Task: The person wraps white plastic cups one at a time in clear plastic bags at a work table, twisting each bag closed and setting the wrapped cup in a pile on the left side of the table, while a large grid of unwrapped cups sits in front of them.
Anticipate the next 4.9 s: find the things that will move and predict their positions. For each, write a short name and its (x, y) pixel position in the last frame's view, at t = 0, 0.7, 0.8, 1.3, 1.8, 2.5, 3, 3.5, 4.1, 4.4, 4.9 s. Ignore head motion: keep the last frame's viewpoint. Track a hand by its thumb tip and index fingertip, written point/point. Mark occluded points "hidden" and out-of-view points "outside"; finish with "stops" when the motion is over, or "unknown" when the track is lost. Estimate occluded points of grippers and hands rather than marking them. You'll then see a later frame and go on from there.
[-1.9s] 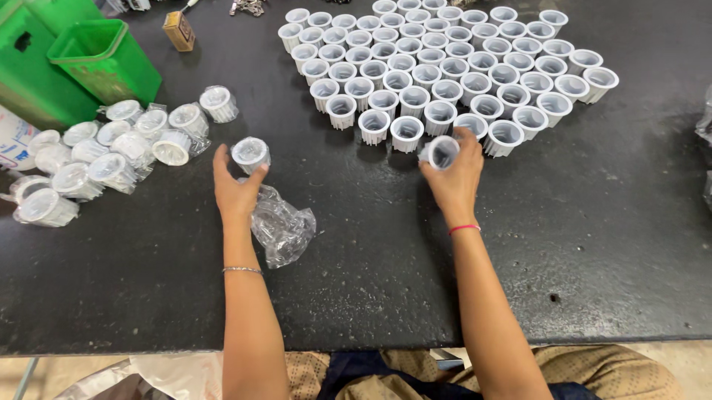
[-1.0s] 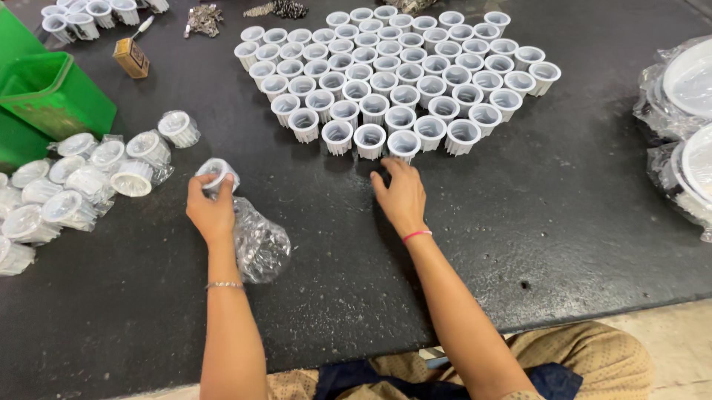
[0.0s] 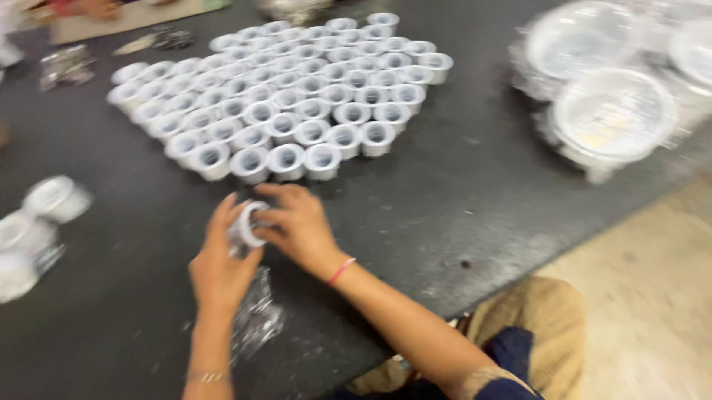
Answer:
white ribbed plastic cup: (250, 226) (233, 231) (238, 227) (216, 214) (233, 219) (235, 224) (254, 219) (316, 191) (362, 159) stops
crumpled clear plastic bag: (247, 230) (224, 236) (232, 233) (258, 196) (264, 210) (268, 207) (282, 213) (173, 222) (185, 217) (190, 216) (197, 220)
left hand: (261, 243)/(228, 198) (245, 250)/(218, 215) (245, 247)/(220, 217) (248, 225)/(214, 198) (248, 237)/(223, 201) (258, 240)/(225, 208) (246, 223)/(239, 211) (136, 243)/(124, 253) (147, 233)/(135, 243) (151, 231)/(139, 241) (156, 229)/(137, 235)
right hand: (261, 237)/(258, 219) (236, 228)/(241, 220) (250, 224)/(252, 216) (301, 178)/(300, 177) (295, 204)/(286, 197) (280, 220)/(266, 204) (274, 224)/(270, 208) (320, 188)/(322, 186) (365, 168)/(366, 162) (362, 164)/(365, 158) (272, 240)/(278, 189)

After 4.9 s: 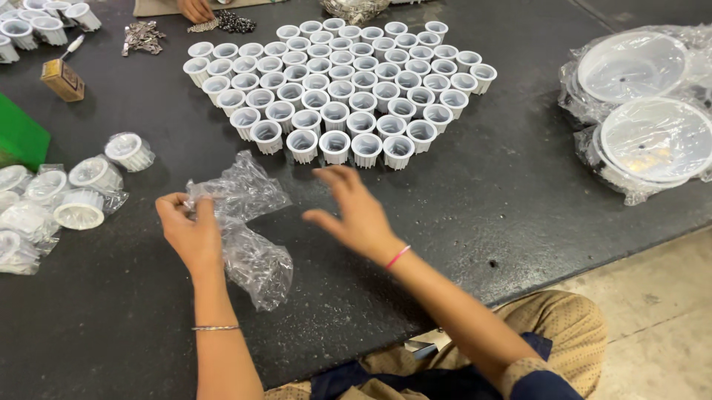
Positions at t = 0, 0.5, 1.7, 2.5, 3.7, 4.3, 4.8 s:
crumpled clear plastic bag: (259, 267) (272, 254) hidden hidden hidden hidden hidden
crumpled clear plastic bag: (239, 192) (251, 204) hidden hidden hidden hidden hidden
white cup in clear wrap: (80, 210) (80, 210) (80, 210) (80, 210) (80, 210) (99, 205) (195, 282)
white cup in clear wrap: (96, 176) (96, 176) (96, 176) (96, 176) (96, 176) (98, 176) (202, 247)
left hand: (203, 195)/(186, 197) (237, 190)/(215, 173) (213, 380)/(195, 384) outside (99, 171)/(106, 157) (102, 182)/(116, 170) (211, 256)/(222, 229)
right hand: (309, 219)/(320, 172) (276, 236)/(275, 179) (262, 265)/(257, 267) (262, 271)/(255, 271) (244, 285)/(240, 288) (236, 286)/(230, 289) (274, 204)/(270, 203)

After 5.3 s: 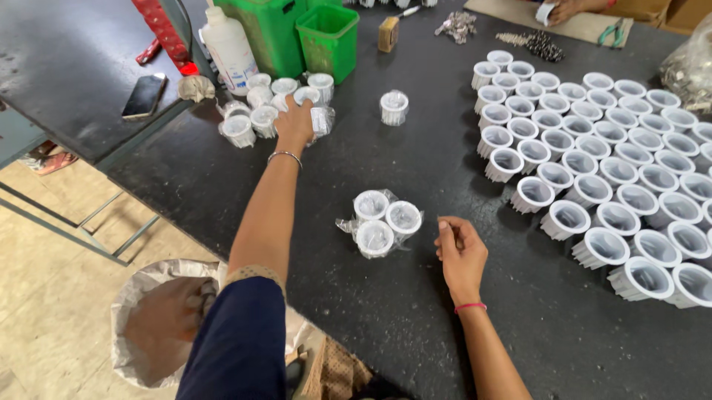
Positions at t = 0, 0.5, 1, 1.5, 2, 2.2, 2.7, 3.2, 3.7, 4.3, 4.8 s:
white ribbed plastic cup: (307, 98) (331, 136) (379, 176) stops
white ribbed plastic cup: (319, 120) (310, 156) (343, 181) (460, 204) (482, 213) (468, 207) (461, 214) (444, 205) (437, 200) (454, 210) (453, 209)
crumpled clear plastic bag: (320, 121) (330, 148) (341, 180) (454, 201) (476, 211) (462, 205) (455, 212) (448, 208) (450, 207) (449, 208) (459, 220)
crumpled clear plastic bag: (307, 98) (332, 138) (379, 176) stops
left hand: (311, 136)/(309, 103) (327, 148)/(330, 133) (344, 175)/(368, 157) (448, 177)/(454, 157) (431, 180)/(435, 176) (437, 181)/(454, 186) (439, 180)/(455, 193) (426, 172)/(442, 191) (415, 170)/(428, 183) (433, 178)/(449, 190) (434, 172)/(451, 191)
right hand: (442, 224)/(439, 222) (438, 219)/(435, 218) (434, 216)/(432, 215) (486, 203)/(466, 199) (489, 208)/(484, 208) (471, 214)/(476, 208) (458, 221)/(465, 210) (471, 214)/(478, 210) (482, 207)/(481, 208) (461, 217)/(472, 203) (459, 224)/(472, 214)

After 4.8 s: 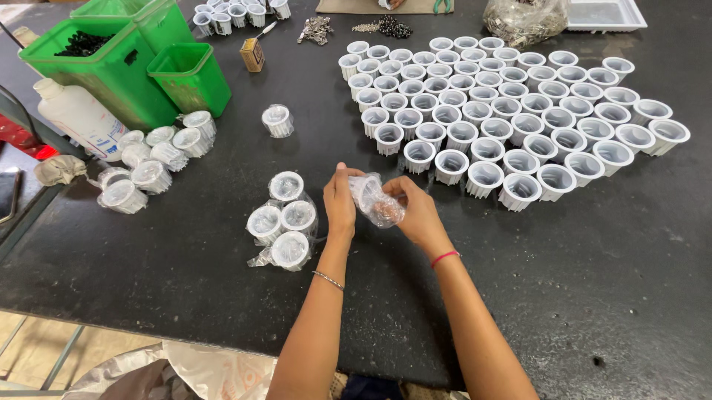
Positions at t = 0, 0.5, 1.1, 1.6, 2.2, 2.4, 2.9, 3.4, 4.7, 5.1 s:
white ribbed plastic cup: (365, 192) (365, 194) (354, 191) (355, 193) (355, 192) (353, 190) (372, 192) (369, 188) (411, 158) (402, 164)
crumpled clear plastic bag: (377, 200) (387, 188) (370, 185) (372, 189) (373, 189) (371, 188) (384, 197) (384, 190) (366, 198) (372, 226)
left hand: (339, 165)/(362, 177) (341, 165)/(363, 179) (328, 167)/(350, 177) (332, 167)/(352, 178) (331, 167)/(353, 178) (326, 168)/(349, 177) (350, 174)/(366, 175) (344, 172)/(365, 174) (340, 184)/(339, 174) (365, 167)/(380, 174)
right hand: (376, 203)/(385, 190) (426, 168)/(429, 165) (383, 192)/(379, 181) (387, 191)/(381, 174) (379, 198)/(382, 166) (380, 199)/(384, 169) (371, 213)/(377, 197) (381, 196)/(387, 187) (427, 166)/(426, 160) (418, 171)/(420, 165)

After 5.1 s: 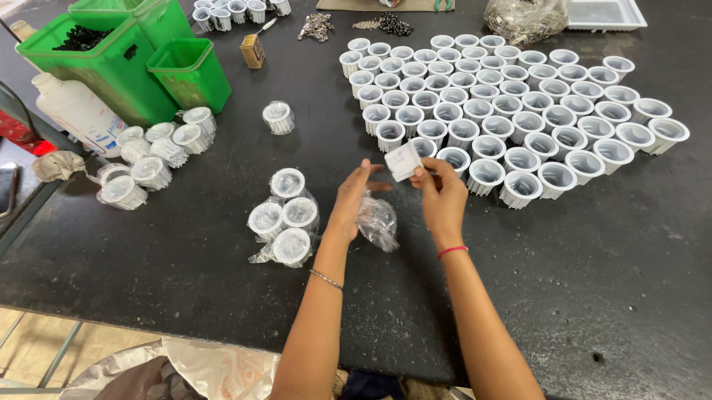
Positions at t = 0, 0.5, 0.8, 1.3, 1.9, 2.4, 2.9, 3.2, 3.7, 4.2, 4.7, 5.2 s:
white ribbed plastic cup: (287, 183) (287, 183) (287, 183) (287, 183) (287, 183) (287, 183) (291, 179) (336, 171) (336, 174) (390, 195) stops
white ribbed plastic cup: (403, 161) (387, 168) (377, 166) (374, 170) (432, 185) (448, 184) (449, 185) (455, 190) stops
crumpled clear plastic bag: (377, 221) (379, 219) (373, 211) (374, 214) (356, 227) stops
crumpled clear plastic bag: (287, 183) (287, 183) (287, 183) (287, 183) (287, 183) (287, 183) (291, 179) (336, 171) (336, 174) (389, 192) stops
left hand: (365, 165)/(380, 171) (364, 166)/(380, 168) (352, 164)/(372, 164) (360, 167)/(374, 164) (369, 175)/(366, 168) (336, 179)/(311, 168) (338, 188)/(316, 181) (353, 186)/(350, 176) (346, 185)/(342, 175) (371, 199)/(378, 196) (365, 188)/(369, 179) (363, 180)/(358, 178)
right hand: (419, 168)/(420, 162) (398, 179)/(401, 169) (396, 181)/(402, 156) (399, 175)/(404, 157) (422, 196)/(441, 166) (429, 185)/(440, 164) (421, 184)/(428, 171) (406, 188)/(408, 177) (399, 194)/(399, 183) (381, 207)/(391, 176) (378, 212)/(387, 181) (383, 205)/(391, 181)

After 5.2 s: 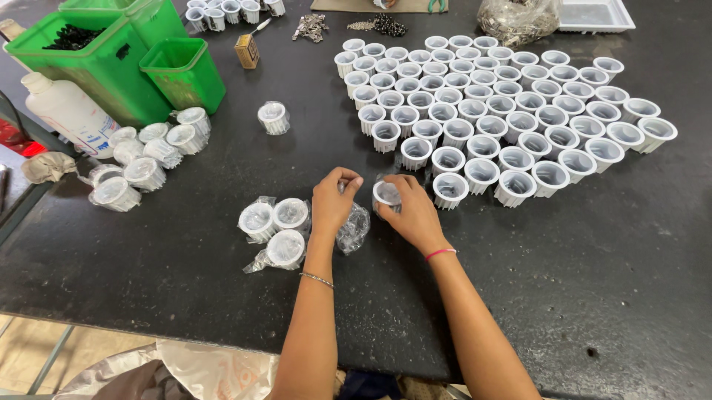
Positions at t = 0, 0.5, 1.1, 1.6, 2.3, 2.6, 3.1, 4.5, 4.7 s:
white ribbed plastic cup: (387, 194) (386, 176) (366, 178) (368, 178) (364, 179) (364, 180) (375, 181) (356, 184) (362, 185)
crumpled clear plastic bag: (354, 228) (369, 227) stops
crumpled clear plastic bag: (387, 192) (384, 174) (364, 175) (365, 174) (362, 176) (363, 177) (375, 176) stops
left hand: (359, 180)/(354, 178) (350, 161)/(377, 180) (348, 162)/(370, 169) (349, 162)/(371, 168) (343, 161)/(364, 165) (343, 161)/(364, 165) (366, 165)/(376, 175) (336, 164)/(349, 173) (344, 165)/(356, 176)
right hand: (380, 205)/(387, 181) (383, 184)/(402, 167) (375, 187)/(379, 182) (379, 184)/(379, 179) (391, 176)/(393, 168) (390, 175)/(396, 168) (384, 195)/(385, 184) (397, 172)/(406, 167) (385, 192)/(399, 178)

